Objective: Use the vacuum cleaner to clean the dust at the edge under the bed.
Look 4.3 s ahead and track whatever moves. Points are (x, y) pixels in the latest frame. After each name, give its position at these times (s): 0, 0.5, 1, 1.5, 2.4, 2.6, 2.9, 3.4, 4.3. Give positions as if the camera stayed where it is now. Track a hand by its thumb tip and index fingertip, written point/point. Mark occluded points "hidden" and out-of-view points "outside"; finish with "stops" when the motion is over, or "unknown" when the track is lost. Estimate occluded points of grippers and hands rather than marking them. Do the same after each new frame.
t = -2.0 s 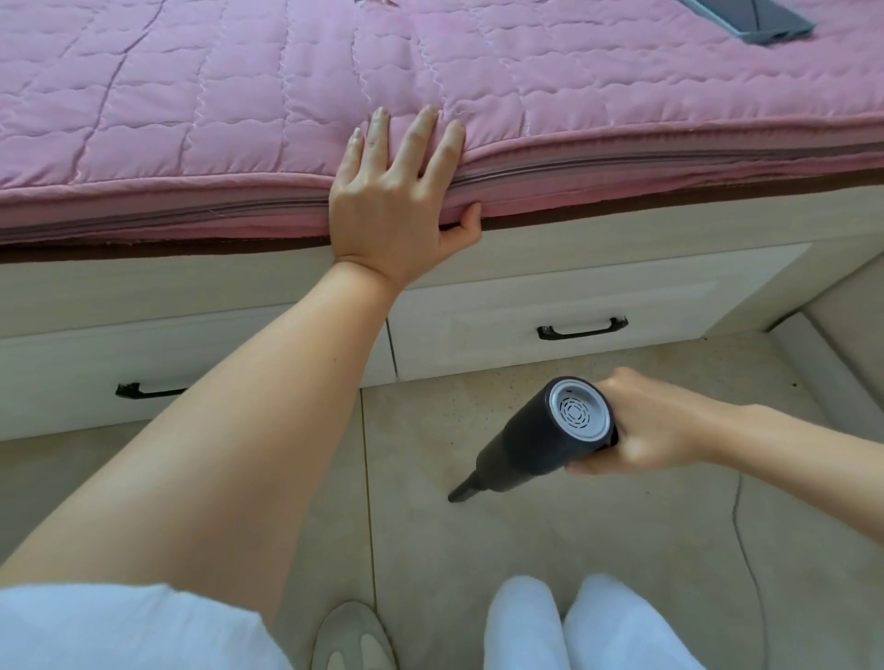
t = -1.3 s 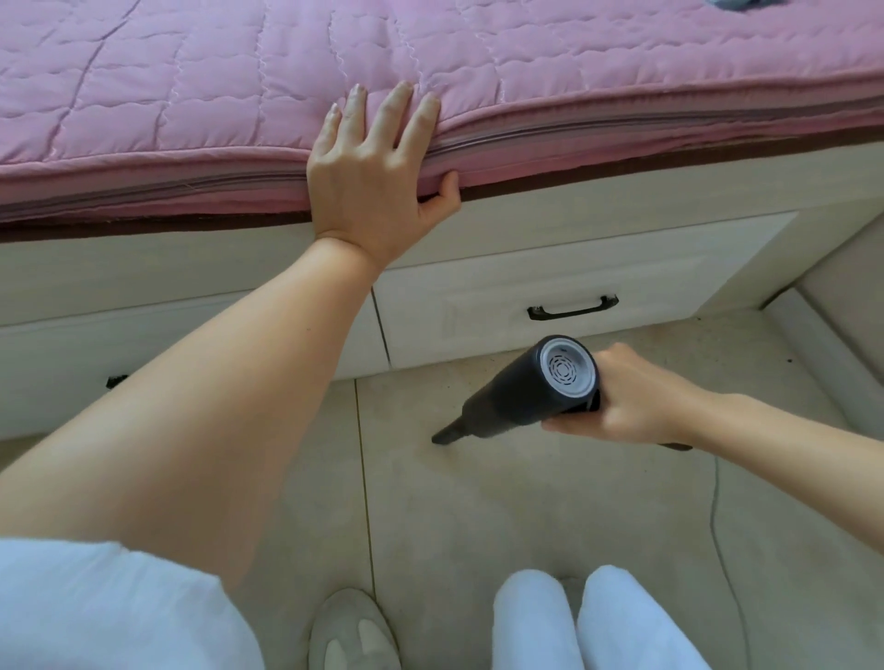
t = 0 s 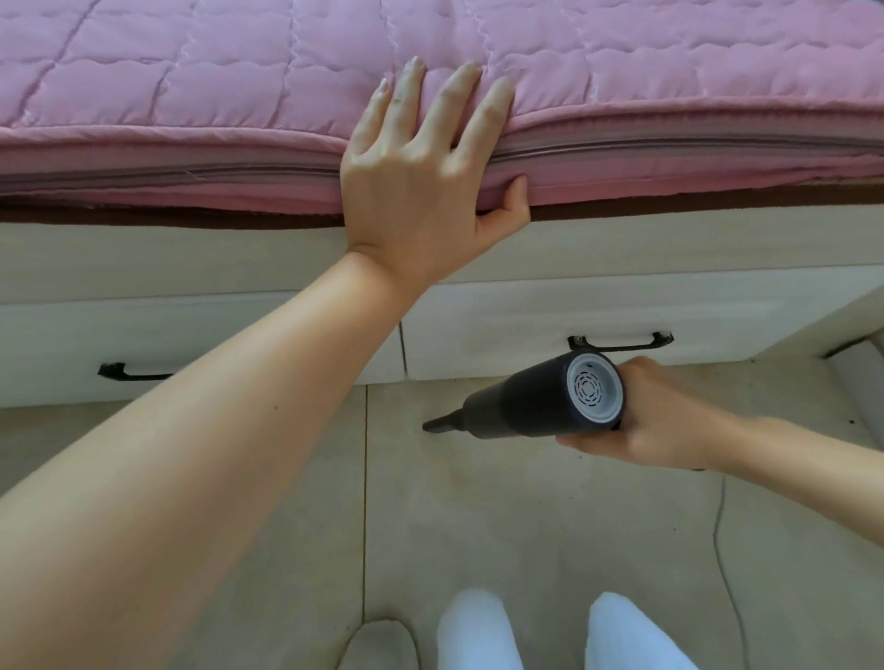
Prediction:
black handheld vacuum cleaner: (546, 401) (570, 384) (565, 385) (583, 389) (635, 390) (641, 406) (608, 382) (642, 422) (654, 459)
right hand: (565, 438)/(588, 425) (593, 418)/(599, 400) (584, 420)/(581, 384) (610, 421)/(601, 382) (651, 424)/(685, 410) (658, 439)/(696, 426) (626, 416)/(629, 387) (663, 457)/(695, 443) (683, 495)/(701, 473)

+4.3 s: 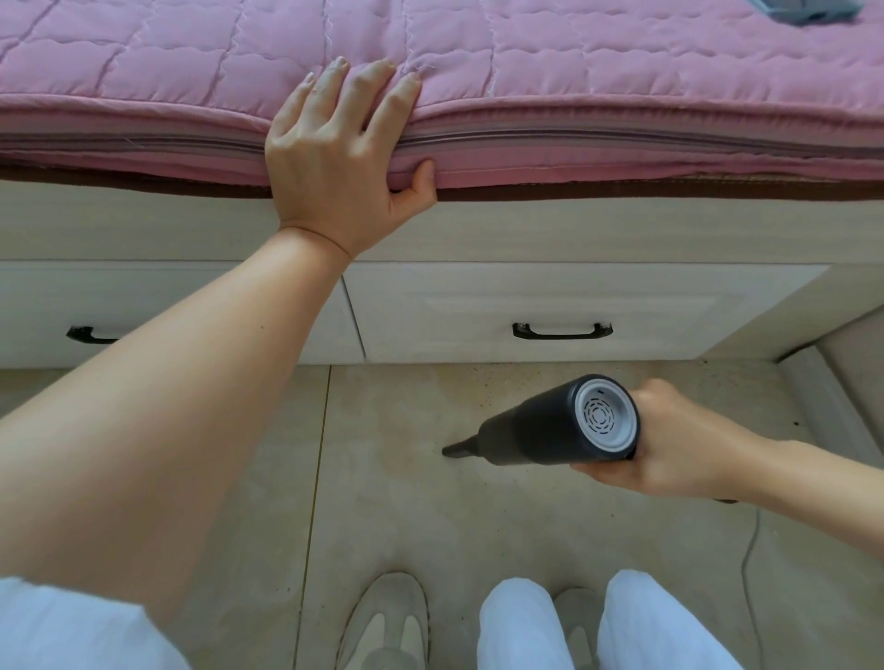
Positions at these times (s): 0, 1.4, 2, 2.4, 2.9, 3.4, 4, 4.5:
black handheld vacuum cleaner: (555, 426) (546, 440) (589, 467) (614, 479) (632, 443) (606, 412) (593, 397) (600, 387)
left hand: (421, 142)/(398, 68) (416, 139)/(398, 67) (491, 136)/(481, 67) (528, 136)/(521, 65) (539, 143)/(528, 71) stops
right hand: (577, 459)/(595, 439) (571, 473)/(587, 454) (618, 498)/(643, 475) (655, 508)/(663, 477) (669, 474)/(680, 452) (635, 444)/(636, 418) (618, 429)/(613, 401) (619, 425)/(617, 392)

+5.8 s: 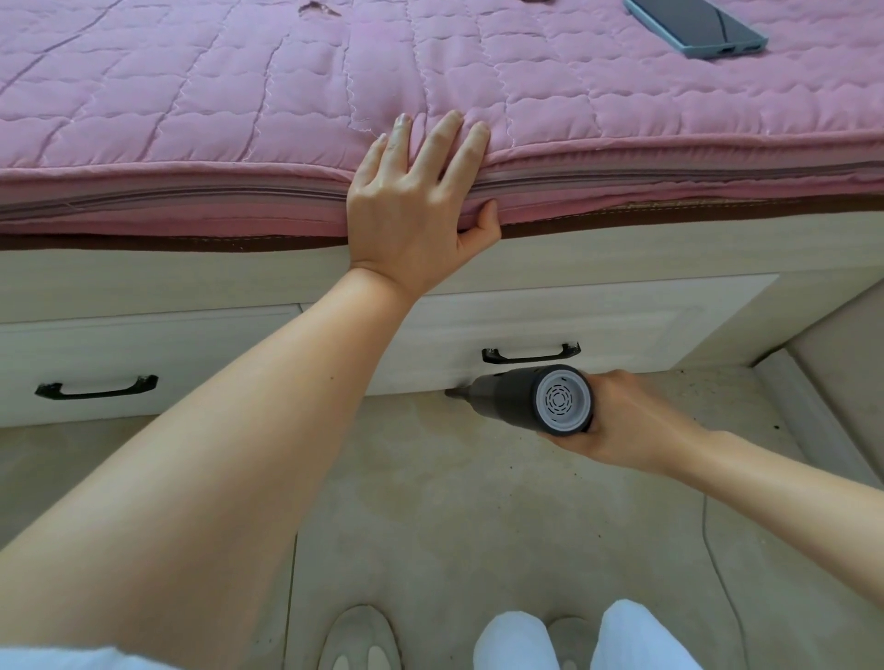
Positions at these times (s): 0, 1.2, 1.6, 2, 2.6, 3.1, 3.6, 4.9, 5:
black handheld vacuum cleaner: (530, 398) (529, 409) (580, 403) (601, 410) (587, 405) (586, 412) (578, 404) (624, 485) (634, 489)
left hand: (473, 185)/(461, 120) (473, 186)/(460, 124) (473, 186)/(458, 123) (477, 186)/(460, 122) (473, 186)/(458, 123) (476, 184)/(461, 120) (477, 184)/(461, 120) (500, 185)/(478, 116) (525, 190)/(510, 114)
right hand: (544, 430)/(538, 385) (546, 438)/(542, 395) (599, 437)/(595, 395) (622, 447)/(611, 399) (604, 442)/(604, 405) (606, 446)/(611, 415) (598, 439)/(600, 409) (667, 518)/(672, 486) (677, 524)/(676, 489)

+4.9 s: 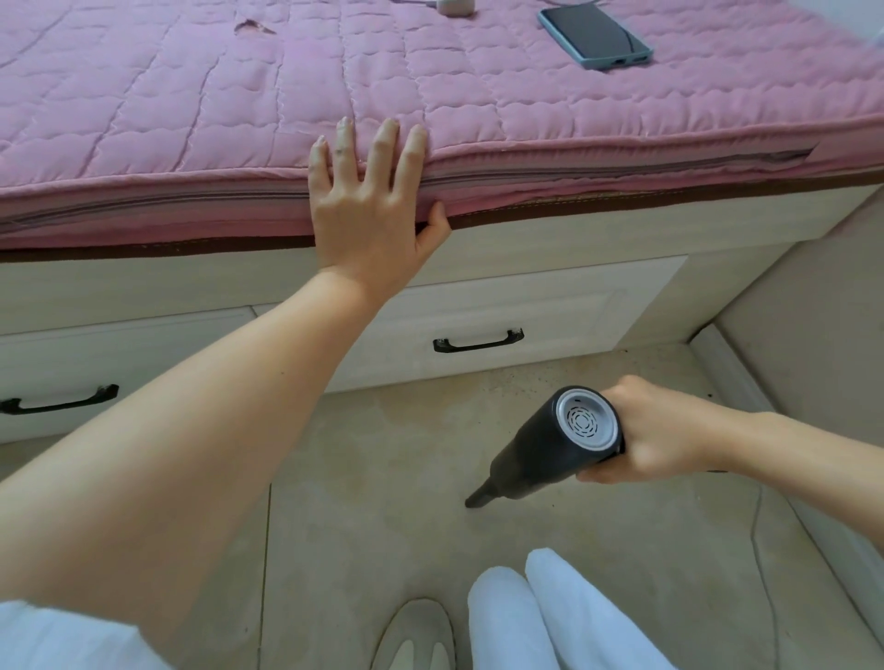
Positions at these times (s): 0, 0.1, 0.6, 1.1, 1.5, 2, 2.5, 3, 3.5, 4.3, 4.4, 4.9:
black handheld vacuum cleaner: (548, 446) (557, 449) (571, 368) (578, 382) (597, 401) (604, 386) (615, 386) (654, 410) (643, 376) (608, 354) (610, 356) (603, 359)
left hand: (425, 187)/(400, 126) (447, 190)/(428, 123) (516, 174)/(500, 120) (514, 181)/(499, 124) stops
right hand: (583, 470)/(589, 443) (590, 474)/(593, 446) (593, 398)/(608, 378) (603, 408)/(608, 386) (624, 420)/(634, 402) (628, 416)/(642, 395) (639, 413)/(654, 391) (694, 428)/(697, 406) (669, 401)/(678, 383) (624, 382)/(645, 364) (625, 386)/(648, 366) (620, 388)/(642, 371)

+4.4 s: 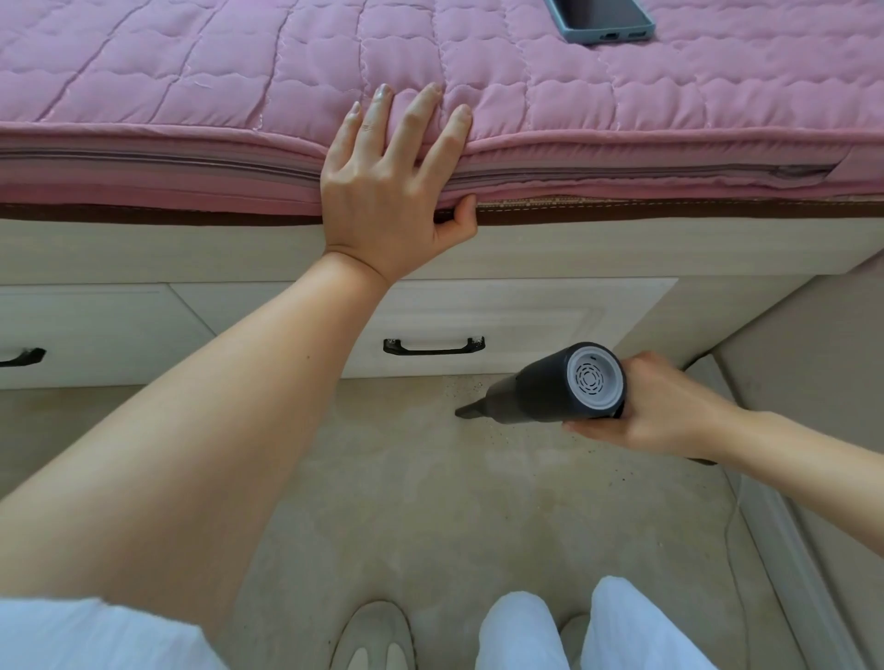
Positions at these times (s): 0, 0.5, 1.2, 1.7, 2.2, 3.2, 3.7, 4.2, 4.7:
black handheld vacuum cleaner: (552, 388) (545, 391) (526, 391) (545, 396) (582, 399) (576, 409) (561, 401) (558, 403) (584, 433)
right hand: (568, 424)/(589, 408) (560, 426)/(583, 412) (537, 422)/(532, 373) (562, 428)/(557, 383) (598, 437)/(597, 396) (597, 445)/(589, 402) (581, 437)/(568, 392) (581, 434)/(565, 393) (624, 471)/(625, 453)

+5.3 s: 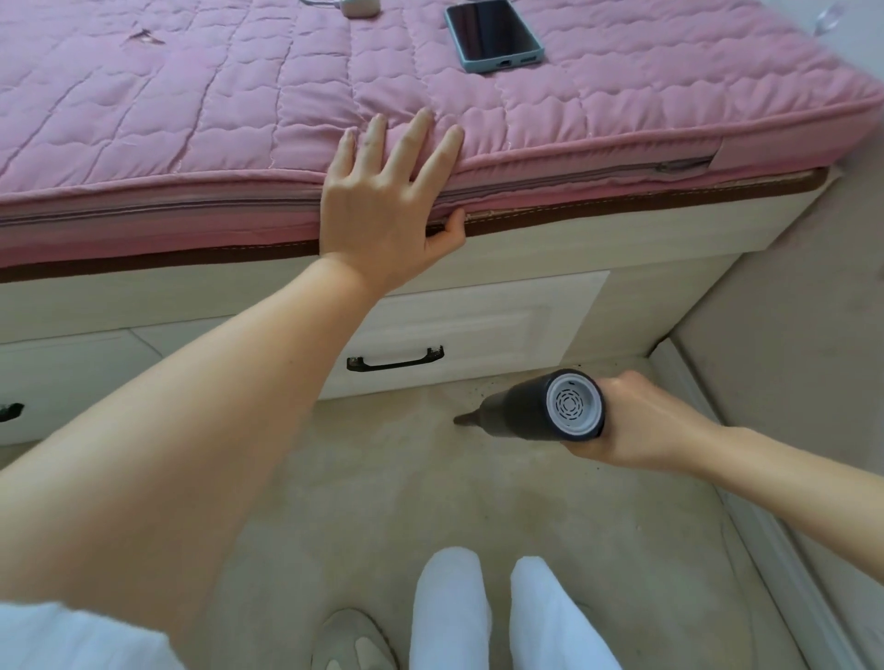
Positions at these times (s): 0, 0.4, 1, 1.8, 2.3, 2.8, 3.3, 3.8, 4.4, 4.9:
black handheld vacuum cleaner: (539, 409) (459, 396) (500, 390) (568, 389) (591, 417) (561, 385) (596, 419) (605, 443) (583, 430) (601, 472)
right hand: (570, 442)/(568, 425) (481, 421)/(465, 377) (528, 417)/(513, 383) (594, 424)/(580, 388) (622, 445)/(630, 422) (580, 417)/(570, 378) (637, 445)/(652, 425) (661, 463)/(676, 443) (629, 455)/(643, 440) (651, 494)/(667, 482)

